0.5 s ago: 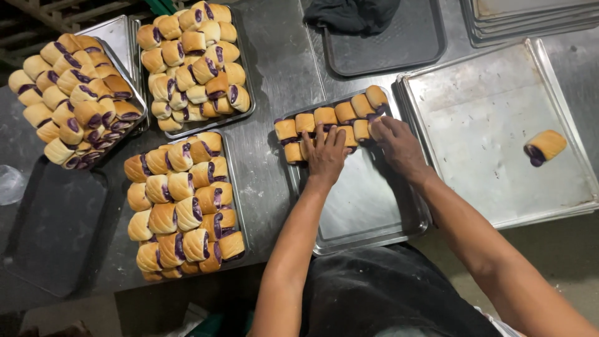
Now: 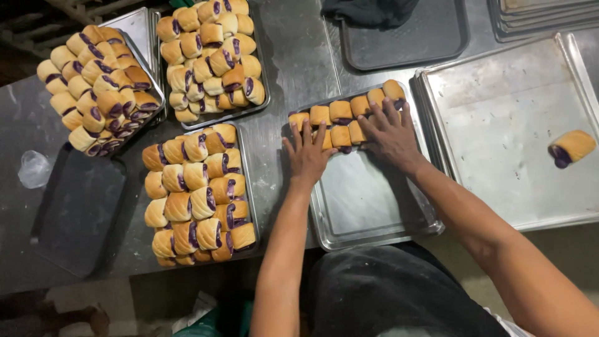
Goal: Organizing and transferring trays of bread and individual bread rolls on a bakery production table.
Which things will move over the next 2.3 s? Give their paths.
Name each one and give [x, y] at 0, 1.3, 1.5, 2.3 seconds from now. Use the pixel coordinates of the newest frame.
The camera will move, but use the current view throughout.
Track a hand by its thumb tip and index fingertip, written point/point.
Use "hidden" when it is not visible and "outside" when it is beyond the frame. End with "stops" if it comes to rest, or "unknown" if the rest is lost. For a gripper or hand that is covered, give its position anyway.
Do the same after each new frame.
golden bread roll with purple filling: [572, 148] [560, 138] [464, 148] [290, 178]
left hand: [337, 152]/[323, 123] [290, 226]/[281, 222] [302, 232]/[295, 227] [262, 242]/[257, 237]
right hand: [363, 148]/[360, 116] [538, 160]/[571, 146] [450, 163]/[465, 133] [315, 186]/[310, 163]

